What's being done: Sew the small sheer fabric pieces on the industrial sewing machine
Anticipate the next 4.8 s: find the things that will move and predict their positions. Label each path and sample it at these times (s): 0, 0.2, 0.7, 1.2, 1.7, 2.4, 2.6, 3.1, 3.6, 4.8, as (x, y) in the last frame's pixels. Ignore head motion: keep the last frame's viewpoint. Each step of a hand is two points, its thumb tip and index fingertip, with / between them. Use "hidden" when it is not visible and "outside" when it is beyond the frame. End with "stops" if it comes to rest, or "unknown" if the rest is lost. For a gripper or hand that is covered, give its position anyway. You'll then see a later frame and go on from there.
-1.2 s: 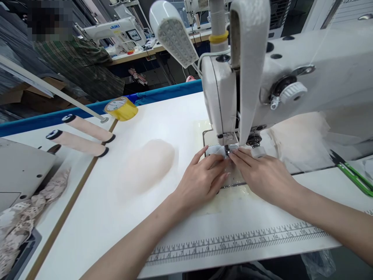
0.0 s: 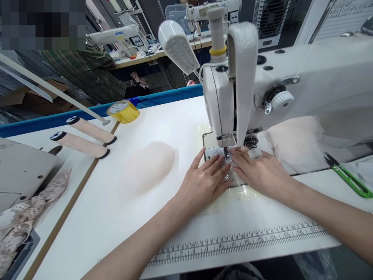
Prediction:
small sheer fabric piece: (226, 157) (225, 157) (226, 162) (227, 164) (229, 164) (229, 163) (228, 162) (228, 161) (226, 160) (225, 153)
left hand: (233, 182)/(233, 166) (233, 182)/(232, 165) (228, 183)/(231, 183) (227, 182)/(229, 182) (225, 177)/(233, 167) (225, 182)/(231, 169) (225, 178)/(231, 166) (224, 178)/(230, 167) (230, 182)/(228, 169) (227, 169)/(224, 153)
right hand: (239, 165)/(234, 160) (239, 165)/(234, 161) (237, 189)/(235, 171) (238, 193)/(237, 173) (244, 172)/(239, 179) (243, 172)/(237, 180) (243, 171)/(237, 178) (243, 168)/(234, 171) (241, 171)/(234, 172) (237, 164)/(237, 157)

